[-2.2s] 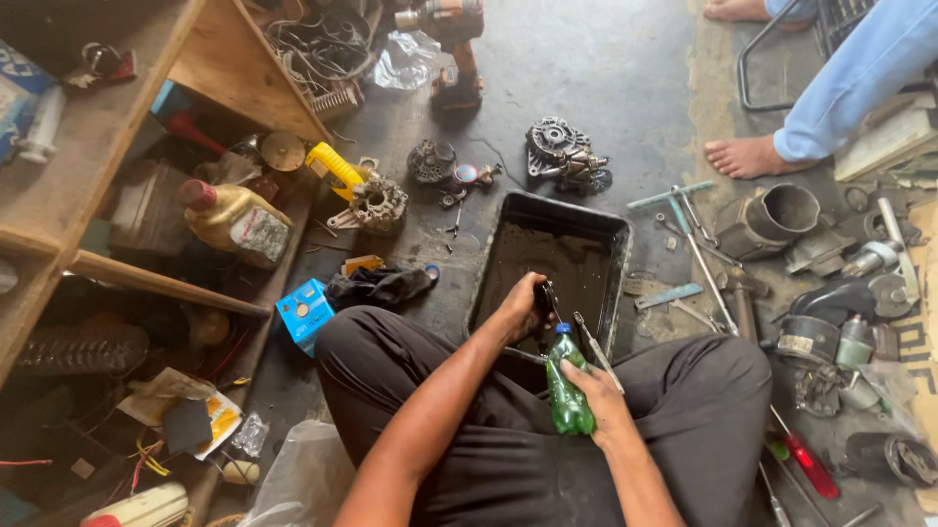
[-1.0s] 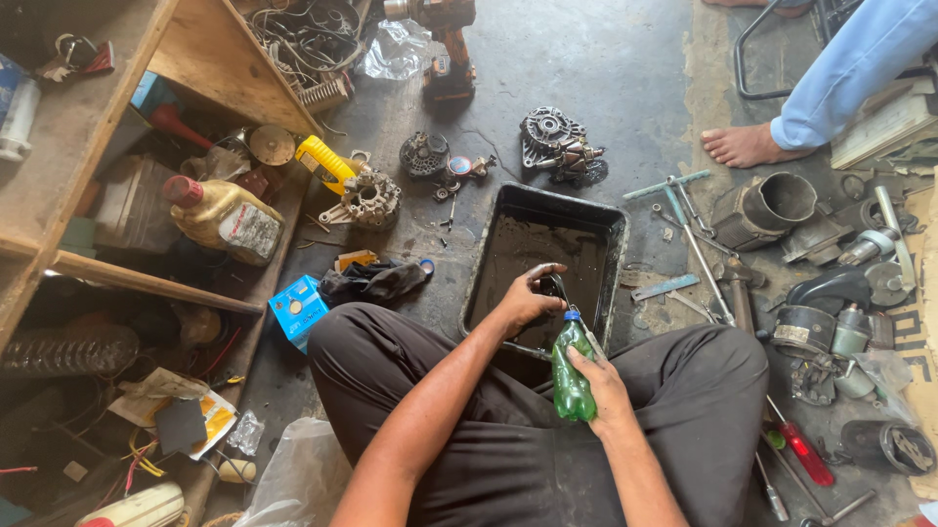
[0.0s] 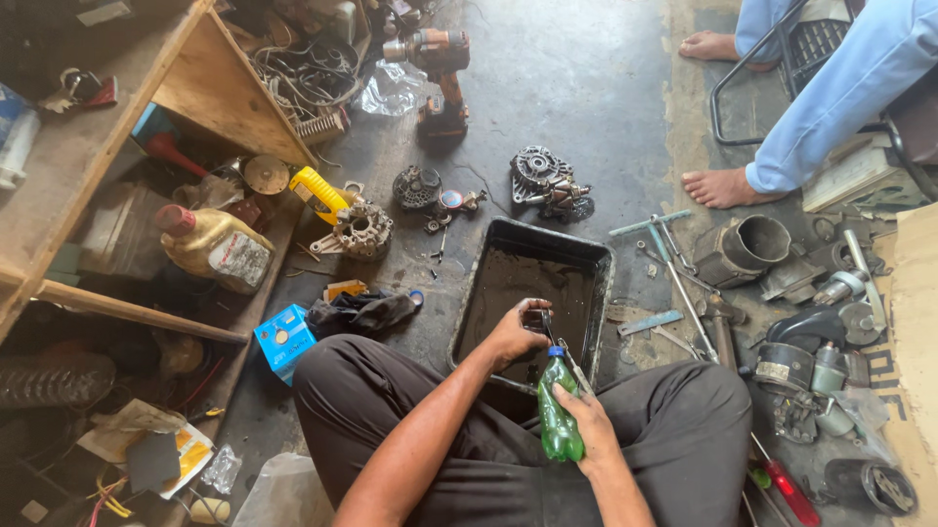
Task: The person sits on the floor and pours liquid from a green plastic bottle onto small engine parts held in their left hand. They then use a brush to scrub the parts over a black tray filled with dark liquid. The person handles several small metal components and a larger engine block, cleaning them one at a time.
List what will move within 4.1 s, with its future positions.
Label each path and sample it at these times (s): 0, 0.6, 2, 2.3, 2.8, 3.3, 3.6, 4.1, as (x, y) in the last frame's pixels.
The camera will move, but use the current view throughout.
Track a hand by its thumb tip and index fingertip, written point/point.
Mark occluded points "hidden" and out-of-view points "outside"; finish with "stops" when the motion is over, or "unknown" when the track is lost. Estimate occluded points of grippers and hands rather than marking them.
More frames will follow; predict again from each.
left hand: (548, 345)/(551, 307) (545, 348)/(556, 306) (542, 350)/(561, 306) (544, 346)/(558, 302) (551, 349)/(558, 305) (550, 343)/(558, 309) (546, 311)/(559, 312) (552, 337)/(558, 303)

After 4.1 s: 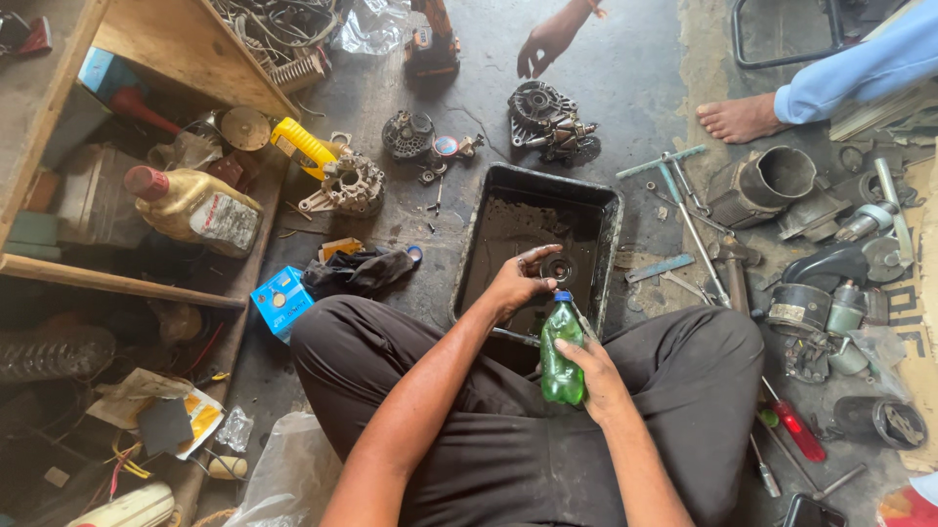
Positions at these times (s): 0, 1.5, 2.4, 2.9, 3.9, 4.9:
black round metal pulley: (554, 269) (533, 268) (541, 274) (543, 281) (541, 280) (534, 274)
left hand: (553, 285)/(559, 249) (558, 281)/(544, 251) (540, 259)/(558, 277) (536, 263)/(550, 268) (550, 265)/(554, 260) (532, 256)/(543, 258)

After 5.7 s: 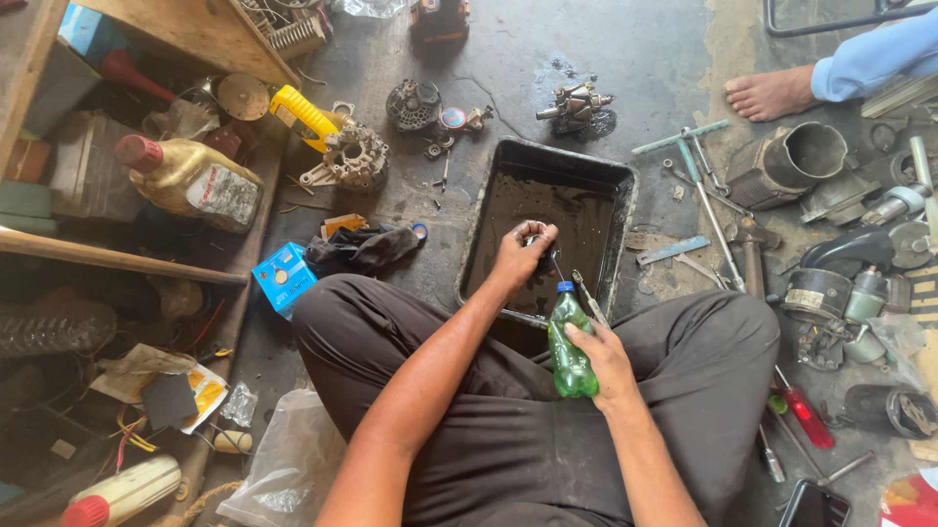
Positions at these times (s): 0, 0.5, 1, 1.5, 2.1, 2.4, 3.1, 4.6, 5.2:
green plastic bottle with blue cap: (572, 346) (572, 345) (568, 347) (567, 345) (576, 340) (576, 343) (624, 319) (725, 272) (700, 259)
black round metal pulley: (539, 249) (541, 253) (544, 253) (553, 263) (553, 263) (551, 262) (589, 168) (602, 115) (602, 115)
left hand: (556, 231)/(548, 238) (561, 238)/(547, 236) (538, 229)/(563, 245) (543, 228)/(560, 251) (540, 229)/(567, 247) (547, 243)/(563, 243) (584, 182)/(593, 165) (414, 158)/(416, 158) (425, 158)/(428, 162)
right hand: (570, 325)/(561, 322) (571, 327)/(562, 320) (566, 329)/(557, 325) (566, 326)/(557, 324) (577, 323)/(569, 313) (578, 327)/(570, 314) (622, 313)/(637, 292) (715, 264)/(740, 258) (690, 260)/(719, 250)

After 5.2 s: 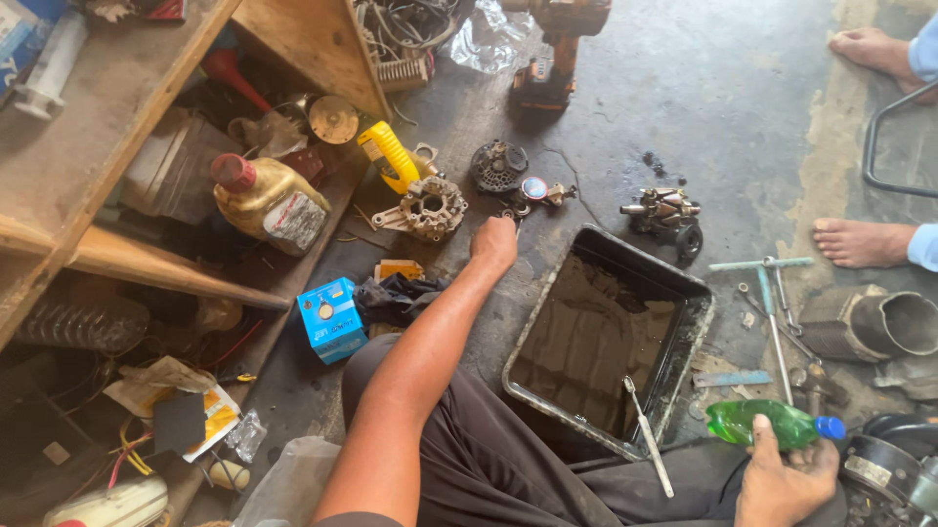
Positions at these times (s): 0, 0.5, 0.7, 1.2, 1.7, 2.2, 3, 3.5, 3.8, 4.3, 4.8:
green plastic bottle with blue cap: (769, 426) (773, 428) (775, 428) (771, 430) (774, 429) (774, 429) (781, 434) (770, 437) (766, 435) (765, 432) (751, 449)
bunch of small metal nuts and washers: (511, 217) (503, 215) (495, 220) (501, 222) (500, 216) (518, 214) (515, 207) hidden hidden hidden (605, 359)
left hand: (504, 232)/(504, 234) (502, 199)/(510, 200) (487, 192)/(499, 197) (507, 225)/(499, 217) (504, 195)/(506, 206) (527, 211)/(522, 212) (515, 181)/(519, 191) (505, 270)/(482, 249) (508, 265)/(487, 246) (534, 205)/(519, 226) (606, 333)/(601, 341)
right hand: (759, 424)/(793, 424) (764, 425)/(794, 430) (765, 428)/(793, 432) (763, 430)/(798, 431) (765, 428)/(799, 430) (768, 426)/(797, 430) (775, 429)/(804, 432) (769, 433)/(807, 429) (766, 431)/(806, 428) (762, 429)/(803, 423) (777, 451)/(792, 426)

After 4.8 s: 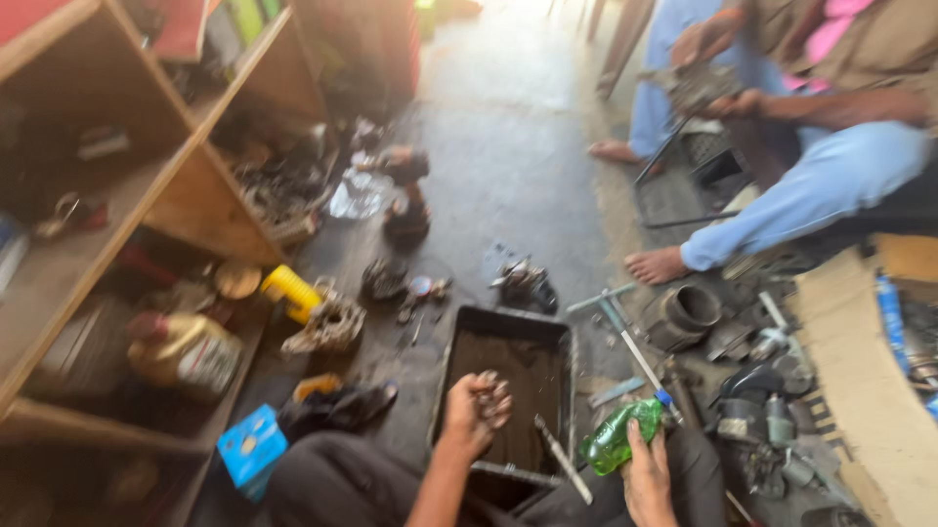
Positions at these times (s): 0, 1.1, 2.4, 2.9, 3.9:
green plastic bottle with blue cap: (623, 435) (562, 504) (563, 497) (560, 500) (576, 504)
bunch of small metal nuts and washers: (491, 401) (540, 421) (535, 424) (533, 422) (548, 419)
left hand: (484, 379)/(483, 387) (541, 406)/(553, 401) (538, 397)/(536, 418) (538, 394)/(538, 419) (563, 428)/(569, 407)
right hand: (636, 427)/(641, 405) (563, 471)/(538, 485) (562, 465)/(541, 483) (557, 469)/(538, 488) (574, 477)/(563, 488)

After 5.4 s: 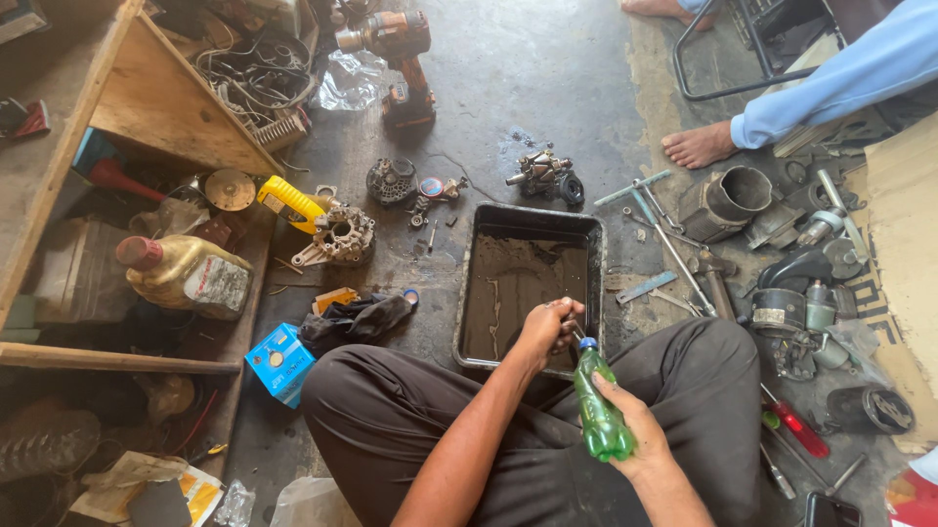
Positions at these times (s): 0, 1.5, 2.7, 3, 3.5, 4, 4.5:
green plastic bottle with blue cap: (601, 404) (591, 405) (584, 391) (622, 362) (626, 352) (633, 365) (631, 360)
bunch of small metal nuts and washers: (566, 322) (564, 318) (533, 296) (520, 264) (502, 217) (486, 179) (486, 179)
left hand: (568, 302)/(579, 312) (546, 275)/(596, 300) (554, 281)/(556, 287) (507, 167)/(500, 173) (500, 167)/(498, 166) (453, 180)/(450, 174) (353, 252)/(326, 238)
right hand: (599, 379)/(587, 385) (589, 381)/(579, 384) (578, 384)/(582, 362) (616, 360)/(624, 344) (610, 346)/(617, 331) (617, 347)/(624, 329) (635, 349)/(640, 327)

